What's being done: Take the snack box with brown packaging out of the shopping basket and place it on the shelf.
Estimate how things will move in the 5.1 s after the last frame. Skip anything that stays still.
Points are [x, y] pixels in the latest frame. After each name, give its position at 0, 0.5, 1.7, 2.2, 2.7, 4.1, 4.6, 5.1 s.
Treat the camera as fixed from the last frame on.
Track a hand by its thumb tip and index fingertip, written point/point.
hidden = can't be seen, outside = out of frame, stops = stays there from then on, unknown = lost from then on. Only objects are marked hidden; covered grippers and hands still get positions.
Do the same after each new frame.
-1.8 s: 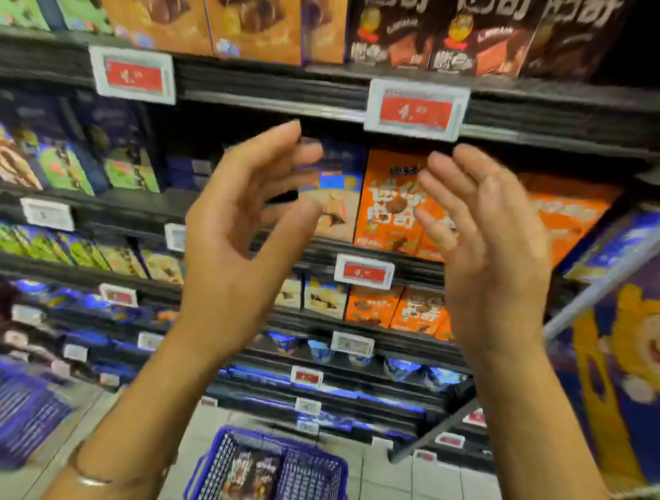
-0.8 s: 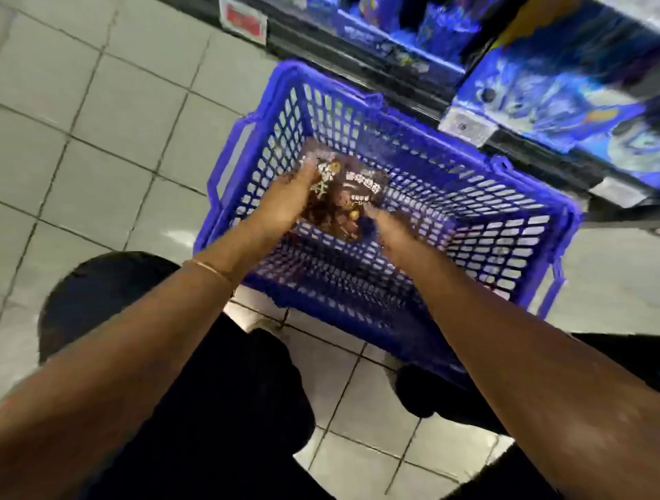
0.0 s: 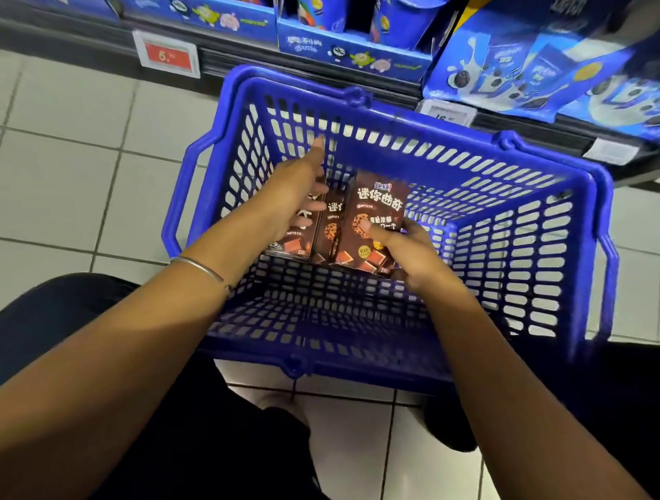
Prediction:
brown mini cookie box: [371, 224] [332, 177] [318, 171] [318, 179] [314, 179] [301, 208] [313, 238] [321, 244]
brown mini cookie box: [296, 232] [296, 232] [363, 229] [413, 183] [370, 171] [357, 172] [356, 179] [330, 225]
brown mini cookie box: [329, 229] [329, 229] [329, 229] [329, 229] [329, 229] [337, 254] [448, 227] [377, 149]
left hand: [316, 135]/[324, 169] [299, 109]/[325, 151] [283, 97]/[312, 137] [301, 103]/[306, 144] [313, 106]/[333, 137] [359, 135]/[337, 144] [359, 137]/[359, 159] [337, 104]/[370, 150]
right hand: [360, 222]/[375, 218] [388, 161]/[357, 186] [356, 248]/[373, 245] [414, 214]/[405, 204] [362, 204]/[367, 187] [347, 230]/[351, 236] [448, 234]/[447, 218] [379, 165]/[386, 175]

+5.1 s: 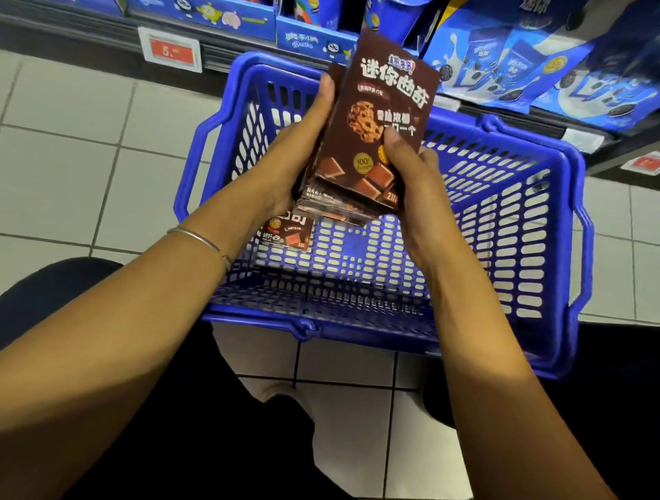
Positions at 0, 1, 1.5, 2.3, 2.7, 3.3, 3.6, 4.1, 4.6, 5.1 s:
brown mini cookie box: [325, 213] [314, 210] [316, 202] [330, 213] [360, 220] hidden hidden hidden hidden hidden
brown mini cookie box: [332, 198] [319, 193] [321, 186] [333, 197] [364, 201] hidden hidden hidden hidden hidden
brown mini cookie box: [375, 122] [337, 92] [345, 84] [337, 122] [345, 114] hidden hidden hidden hidden hidden
brown mini cookie box: [288, 229] [279, 227] [350, 226] [422, 74] outside hidden hidden hidden hidden hidden
left hand: [339, 81]/[367, 128] [274, 83]/[318, 109] [289, 73]/[343, 97] [313, 78]/[358, 104] [311, 61]/[386, 95] unknown
right hand: [378, 135]/[382, 153] [288, 209]/[299, 217] [358, 205]/[359, 201] [419, 110]/[402, 102] [457, 70]/[441, 60] unknown

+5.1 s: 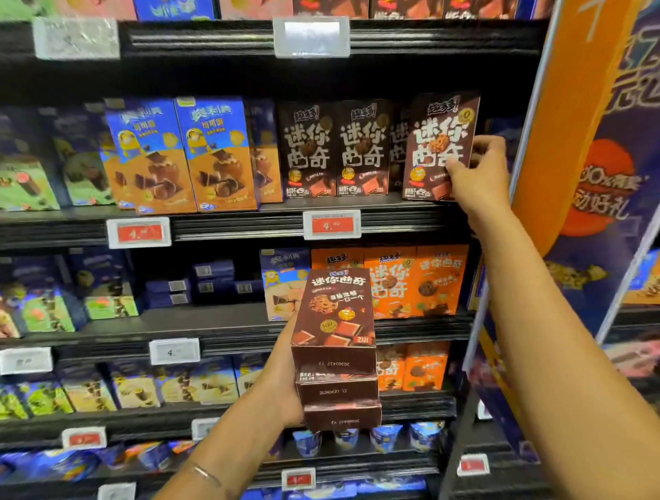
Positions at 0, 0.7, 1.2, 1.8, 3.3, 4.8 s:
brown mini cookie box: [342, 414] [341, 405] [331, 404] [300, 418] [278, 422] [254, 357]
brown mini cookie box: [338, 388] [336, 378] [326, 376] [301, 398] [277, 351] [295, 333]
brown mini cookie box: [335, 314] [331, 306] [317, 305] [288, 333] [299, 150] [282, 145]
brown mini cookie box: [439, 146] [415, 144] [404, 142] stops
left hand: [318, 310]/[344, 339] [313, 302]/[342, 329] [301, 300]/[332, 329] [259, 313]/[301, 329] [241, 313]/[276, 328] [248, 322]/[266, 329]
right hand: [454, 156]/[472, 143] [432, 160]/[450, 145] [430, 161]/[465, 143] [310, 310]/[317, 326] [325, 143]/[340, 141] [303, 317]/[305, 302]

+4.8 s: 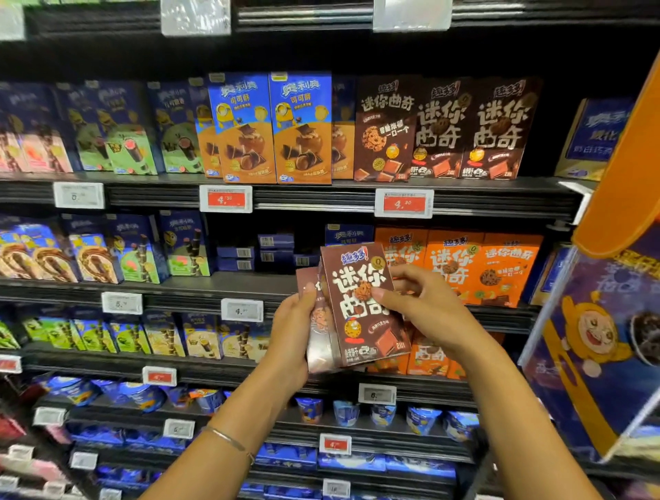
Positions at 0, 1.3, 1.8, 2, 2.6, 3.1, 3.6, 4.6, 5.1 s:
brown mini cookie box: [318, 322] [342, 307] [349, 292] [380, 242] [557, 113] [522, 132] [514, 131] stops
brown mini cookie box: [363, 303] [451, 130] [452, 129] [452, 129] [452, 129] [451, 129] [448, 129] stops
brown mini cookie box: [385, 129] [385, 129] [385, 129] [385, 129] [385, 129] [402, 136] [394, 132] [385, 138] [391, 117]
left hand: [315, 289]/[329, 298] [323, 279]/[336, 288] [328, 260]/[338, 270] [359, 206]/[366, 211] [461, 127]/[443, 74] [461, 135]/[435, 53] [464, 118]/[427, 68] [453, 116]/[427, 60] [423, 142]/[364, 87]
right hand: [373, 288]/[375, 275] [464, 124]/[483, 114] [471, 155]/[484, 148] [418, 207]/[426, 190] [564, 124]/[599, 99] [519, 137]/[553, 118] [493, 133]/[517, 120] [487, 142]/[515, 123] [495, 121]/[520, 118]

